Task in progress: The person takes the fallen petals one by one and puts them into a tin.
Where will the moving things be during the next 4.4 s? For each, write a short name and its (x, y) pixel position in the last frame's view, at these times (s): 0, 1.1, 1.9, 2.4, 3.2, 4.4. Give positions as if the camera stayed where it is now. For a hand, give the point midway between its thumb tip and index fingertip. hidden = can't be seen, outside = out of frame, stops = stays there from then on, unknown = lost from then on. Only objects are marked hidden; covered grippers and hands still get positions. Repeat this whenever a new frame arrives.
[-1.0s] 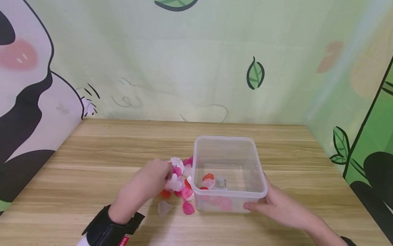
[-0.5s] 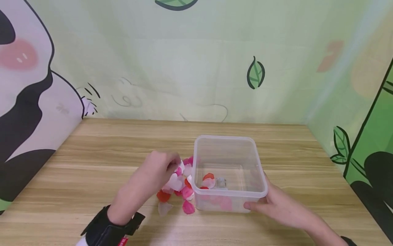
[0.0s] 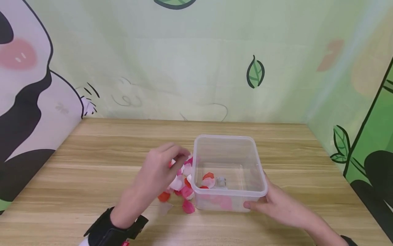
pale pink petal: (187, 160) (208, 183) stops
translucent pale pink petal: (165, 207) (165, 207) (166, 206) (166, 206) (179, 186) (185, 172)
left hand: (187, 156) (183, 171) (169, 197) (169, 194) (176, 181) (182, 165)

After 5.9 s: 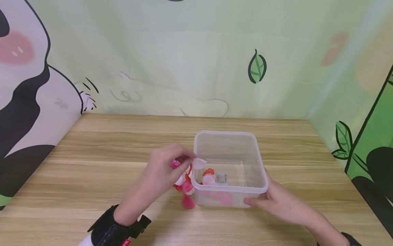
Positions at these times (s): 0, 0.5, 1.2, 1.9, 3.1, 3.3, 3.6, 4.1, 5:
translucent pale pink petal: (200, 163) (205, 169) (208, 179) stops
translucent white petal: hidden hidden hidden hidden hidden hidden (178, 160) (189, 162) (210, 168)
left hand: (193, 157) (198, 162) (182, 159) (173, 180) (168, 169) (171, 164) (178, 157) (189, 155) (192, 158)

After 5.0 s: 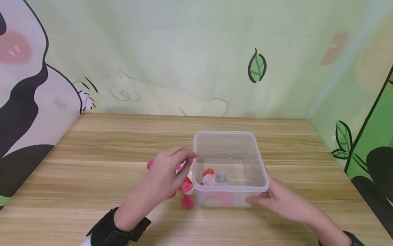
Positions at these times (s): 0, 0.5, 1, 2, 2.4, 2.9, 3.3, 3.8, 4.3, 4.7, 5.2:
translucent white petal: (210, 168) (222, 172) stops
bright pink petal: (187, 202) (187, 202) (187, 202) (187, 201) (185, 190) (185, 176) (187, 160) (198, 161) (206, 172) hidden hidden
left hand: (192, 158) (179, 175) (186, 191) (188, 190) (183, 181) (182, 169) (182, 155) (193, 157) (200, 160) (192, 156) (180, 168)

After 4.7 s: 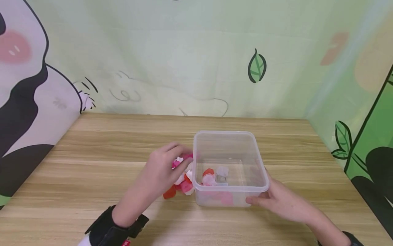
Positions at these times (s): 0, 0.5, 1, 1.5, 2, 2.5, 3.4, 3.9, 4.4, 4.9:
pale pink petal: hidden hidden hidden (179, 174) (178, 169) (186, 160) (207, 172) (209, 197) stops
left hand: (192, 156) (180, 168) (179, 174) (179, 169) (179, 165) (183, 154) (202, 164) (191, 154) (176, 160) (171, 169)

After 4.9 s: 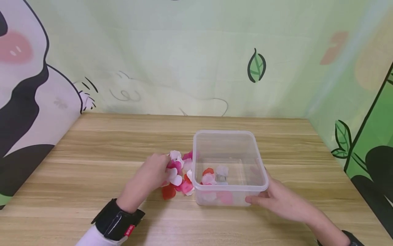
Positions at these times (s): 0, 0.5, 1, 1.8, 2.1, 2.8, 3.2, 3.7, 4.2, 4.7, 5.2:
light pink petal: hidden hidden hidden (176, 158) (182, 154) (202, 159) (214, 183) (211, 180) stops
left hand: (171, 168) (170, 169) (170, 166) (176, 157) (179, 152) (192, 158) (198, 161) (187, 154) (179, 164) (178, 169) (177, 172)

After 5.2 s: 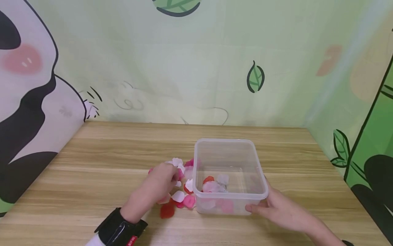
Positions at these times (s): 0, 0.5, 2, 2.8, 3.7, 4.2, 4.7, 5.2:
small white petal: (178, 183) (181, 171) (224, 195) stops
white petal: (178, 196) (178, 196) (178, 196) (178, 196) (182, 183) (184, 174) (185, 166) (195, 161)
left hand: (178, 179) (179, 170) (194, 163) (183, 190) (183, 181) (185, 175) (186, 166) (192, 163)

